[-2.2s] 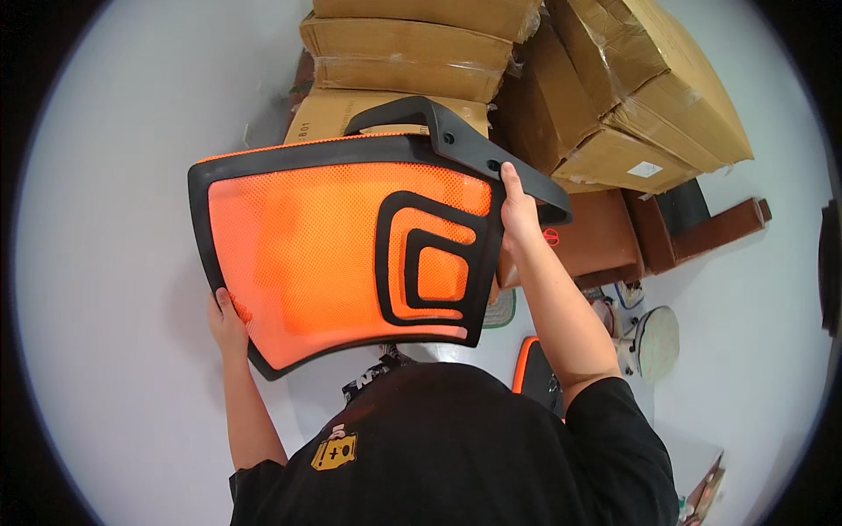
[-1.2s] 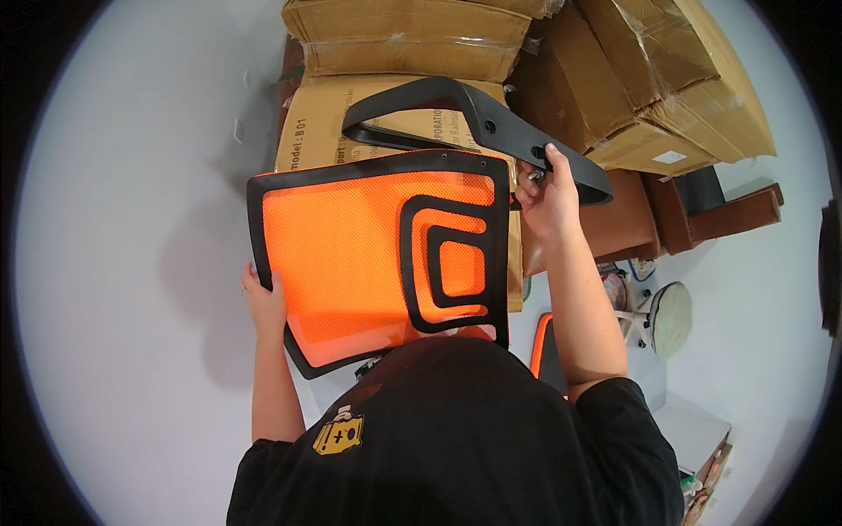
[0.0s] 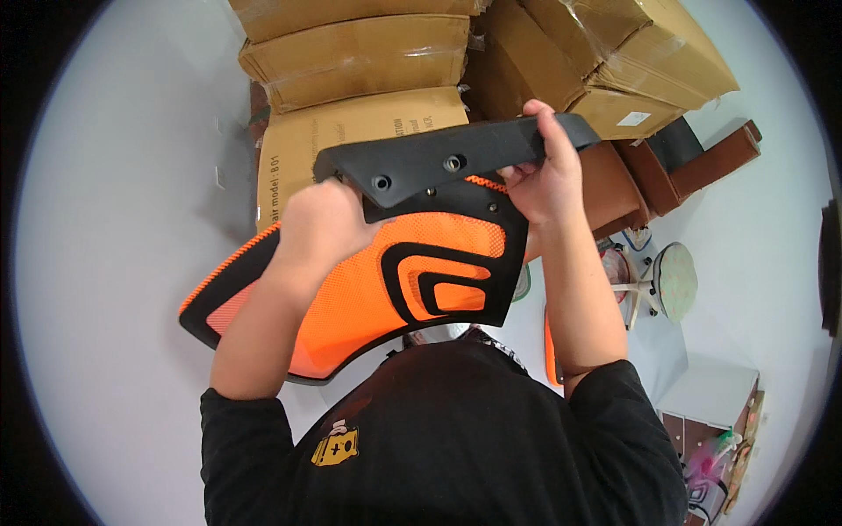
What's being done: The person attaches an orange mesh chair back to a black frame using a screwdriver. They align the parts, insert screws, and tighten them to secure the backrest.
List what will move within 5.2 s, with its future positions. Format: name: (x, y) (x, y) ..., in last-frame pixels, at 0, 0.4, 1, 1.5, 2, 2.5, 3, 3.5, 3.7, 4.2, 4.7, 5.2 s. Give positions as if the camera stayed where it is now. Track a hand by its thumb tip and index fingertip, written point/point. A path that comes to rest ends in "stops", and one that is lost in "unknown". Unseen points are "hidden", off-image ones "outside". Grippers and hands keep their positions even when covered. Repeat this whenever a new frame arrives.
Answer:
orange mesh chair backrest: (368, 283) (331, 275) (398, 123) (583, 73) (577, 81) (552, 101) (532, 99) (518, 98) (510, 107) (401, 210) (433, 292) (535, 290)
black plastic loop armrest: (454, 151) (482, 73) (631, 31) (687, 68) (684, 83) (677, 107) (665, 104) (668, 114) (655, 125) (577, 127) (598, 192) (601, 196)
left hand: (386, 225)/(352, 204) (348, 170)/(301, 138) (405, 20)/outside (564, 28)/outside (613, 61)/(570, 5) (601, 50)/(568, 18) (590, 50)/(557, 16) (616, 72)/(653, 39) (594, 98)/(633, 64) (458, 130)/(496, 56) (471, 205)/(526, 117) (545, 217)/(560, 153)
right hand: (548, 115)/(528, 110) (632, 49)/(606, 28) (754, 167)/(748, 105) (751, 144)/(747, 126) (742, 168)/(743, 154) (708, 171)/(695, 151) (659, 157)/(647, 149) (643, 164)/(653, 150) (652, 186)/(666, 165) (603, 187)/(591, 142) (631, 253)/(587, 207) (619, 227)/(594, 209)

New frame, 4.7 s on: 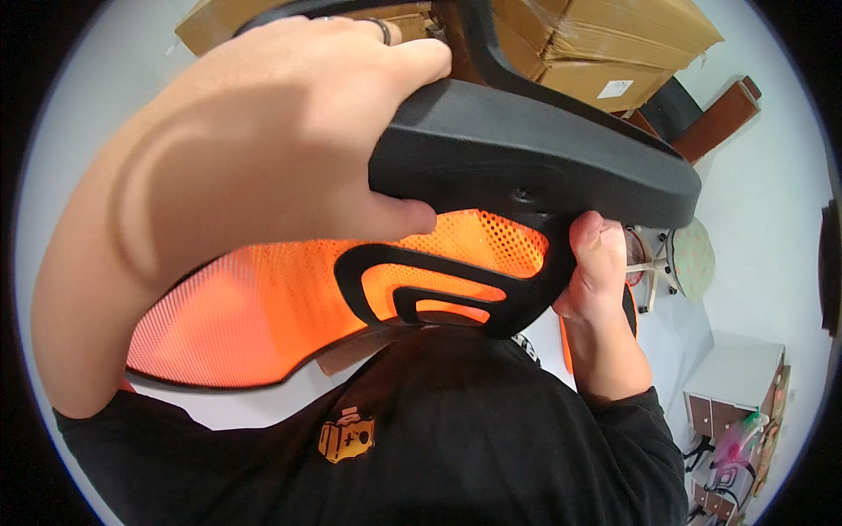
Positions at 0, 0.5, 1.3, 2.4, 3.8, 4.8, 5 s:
orange mesh chair backrest: (335, 292) (452, 296) (436, 328) (385, 267) (383, 208) (373, 204) (370, 208)
black plastic loop armrest: (526, 151) (572, 168) (501, 241) (203, 205) (330, 316) (336, 307) (324, 307)
left hand: (369, 193)/(410, 82) (500, 198)/(510, 124) (463, 282)/(462, 226) (279, 274)/(223, 230) (360, 294)/(351, 308) (369, 290)/(357, 288) (355, 287)/(342, 288)
right hand: (592, 224)/(539, 177) (601, 201)/(571, 185) (533, 254)/(508, 242) (205, 150)/(251, 120) (467, 155)/(465, 154) (429, 248)/(421, 275) (403, 261)/(404, 283)

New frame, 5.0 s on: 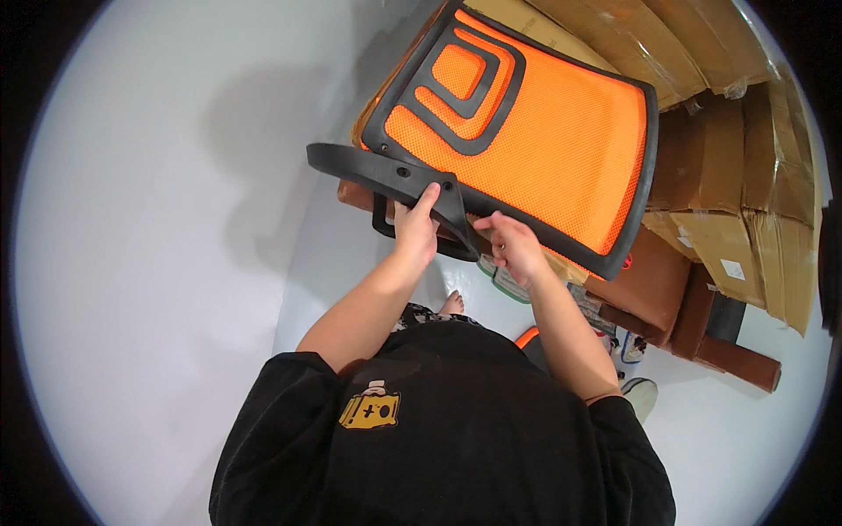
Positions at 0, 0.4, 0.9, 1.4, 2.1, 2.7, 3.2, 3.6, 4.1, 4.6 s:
orange mesh chair backrest: (520, 135) (520, 135) (520, 135) (520, 135) (520, 135) (520, 135) (511, 143) (496, 144) (469, 137) (495, 130)
black plastic loop armrest: (388, 175) (392, 189) (385, 178) (357, 153) (353, 147) (367, 155) (366, 149) (347, 152) (334, 189) (374, 169)
metal hex key: hidden hidden hidden hidden hidden hidden (529, 229) (581, 223) hidden hidden
left hand: (436, 189)/(418, 175) (447, 216)/(421, 192) (368, 161)/(351, 135) (372, 151)/(373, 140) (363, 137)/(369, 133) (385, 152)/(385, 133) (377, 139)/(364, 115) (359, 146)/(341, 129) (340, 180)/(329, 166) (382, 162)/(366, 149)
right hand: (498, 213)/(478, 229) (446, 254)/(472, 235) (426, 254)/(447, 246) (400, 234)/(423, 228) (391, 247)/(415, 237) (399, 257)/(399, 229) (527, 226)/(527, 211) (598, 204)/(584, 191) (593, 134)/(584, 128) (447, 210)/(457, 182)

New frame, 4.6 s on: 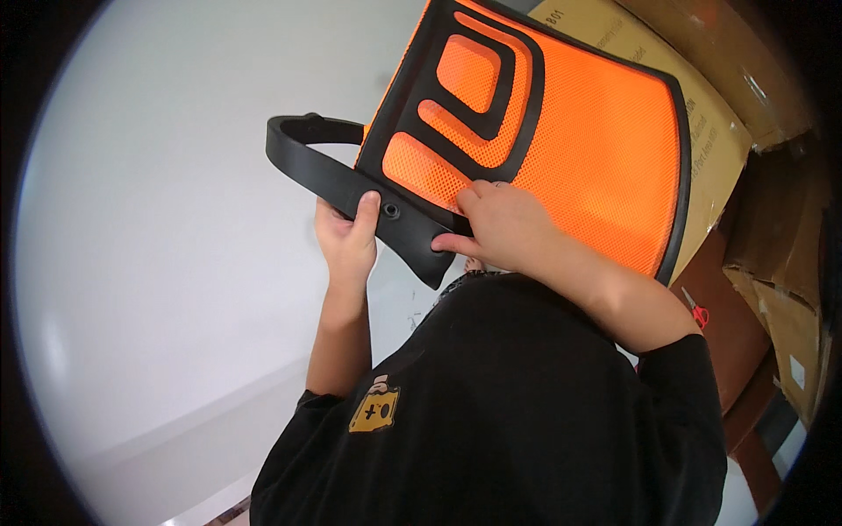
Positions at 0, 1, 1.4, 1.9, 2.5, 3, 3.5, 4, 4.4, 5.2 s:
orange mesh chair backrest: (546, 145) (522, 164) (529, 156) stops
black plastic loop armrest: (362, 197) (357, 197) (358, 195) (355, 184) (350, 182) stops
left hand: (369, 191)/(358, 176) (361, 197)/(347, 174) (361, 191)/(346, 172) (358, 175)/(343, 162) (357, 182)/(320, 158) (349, 189)/(319, 159) (342, 185)/(337, 163) (344, 186)/(336, 164) (341, 186)/(335, 167) (353, 178)/(351, 168)
right hand: (442, 245)/(471, 210) (433, 252)/(466, 236) (434, 249)/(464, 234) (431, 245)/(464, 230) (429, 242)/(460, 231) stops

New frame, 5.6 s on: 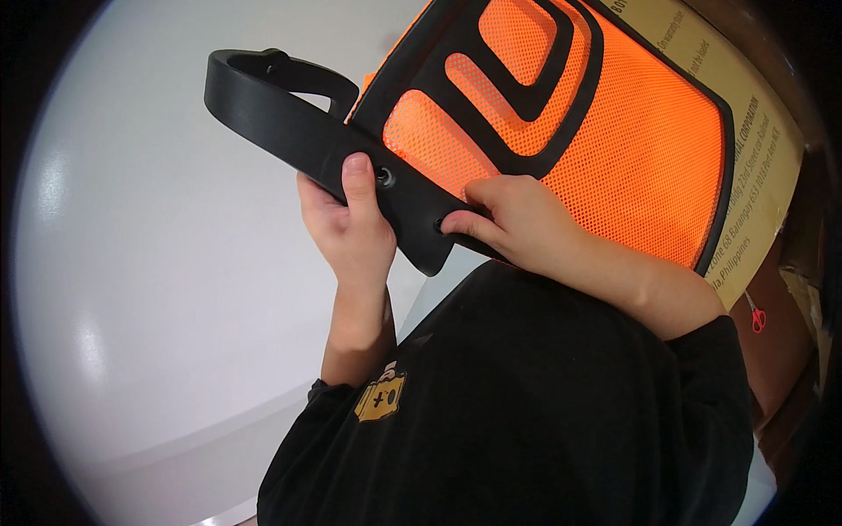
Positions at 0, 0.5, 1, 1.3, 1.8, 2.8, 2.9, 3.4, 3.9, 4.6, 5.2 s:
orange mesh chair backrest: (576, 131) (576, 128) (579, 128) (579, 126) (565, 125) (570, 149) (568, 148) (586, 135) (579, 116) stops
black plastic loop armrest: (342, 153) (339, 153) (337, 154) (335, 147) (329, 152) (335, 174) (323, 181) (341, 168) (336, 154) stops
silver bolt: hidden hidden (445, 119) (423, 120) (413, 154) (383, 166) (373, 184) (392, 188) (386, 183) (390, 192) (389, 194)
metal hex key: hidden hidden (469, 117) (464, 130) (455, 152) (454, 174) (448, 184) (464, 176) (460, 184) (454, 193) (455, 197)
left hand: (344, 155)/(346, 140) (354, 157)/(337, 140) (348, 154)/(333, 141) (355, 144)/(332, 134) (352, 152)/(328, 140) (351, 176)/(334, 153) (344, 180)/(327, 158) (346, 172)/(340, 149) (365, 165)/(338, 143) (364, 172)/(340, 150) (359, 175)/(337, 145)
right hand: (445, 229)/(488, 218) (458, 218)/(485, 205) (459, 138)/(426, 116) (427, 118)/(400, 114) (407, 188)/(387, 156) (391, 174)/(372, 156) (385, 188)/(365, 168) (407, 199)/(412, 181) (410, 196)/(408, 184) (407, 207)/(400, 181) (400, 207)/(411, 185)

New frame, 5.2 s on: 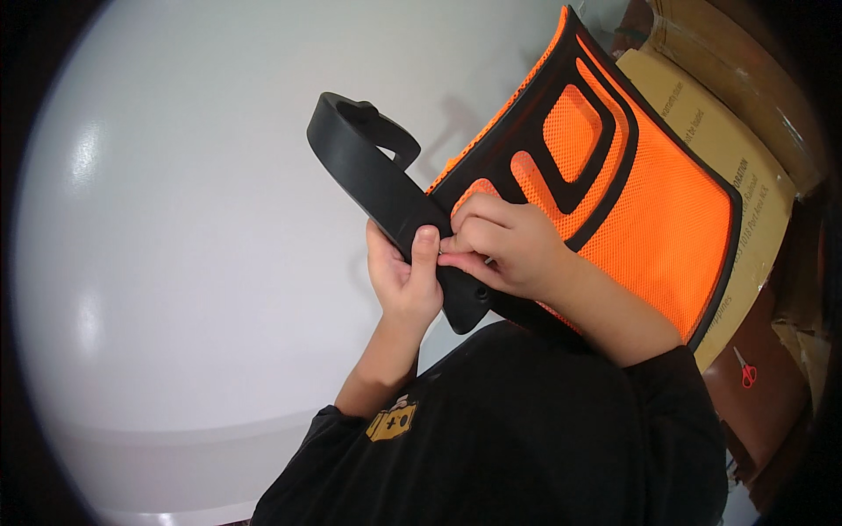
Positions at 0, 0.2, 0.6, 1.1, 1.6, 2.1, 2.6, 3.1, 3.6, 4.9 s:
black plastic loop armrest: (405, 210) (403, 211) (406, 214) (409, 212) (423, 202) (420, 206) (416, 206) (403, 204) (406, 201) (407, 209)
silver bolt: (442, 250) (442, 251) (445, 252) (452, 252) (464, 246) (458, 246) (462, 239) (455, 241) (458, 239) (449, 248)
metal hex key: (496, 263) (496, 264) (496, 266) (499, 262) (511, 253) (517, 250) (523, 247) (518, 247) (523, 246) hidden
left hand: (422, 228)/(406, 197) (419, 230)/(405, 197) (421, 231)/(408, 206) (427, 232)/(412, 207) (441, 221)/(425, 200) (441, 222)/(425, 201) (428, 223)/(415, 200) (420, 221)/(410, 194) (421, 219)/(411, 193) (428, 224)/(411, 202)
right hand: (448, 262)/(463, 247) (446, 262)/(466, 251) (454, 263)/(461, 253) (458, 265)/(458, 247) (466, 261)/(464, 236) (462, 265)/(470, 239) (470, 249)/(466, 228) (463, 251)/(460, 231) (466, 251)/(462, 230) (459, 259)/(460, 240)

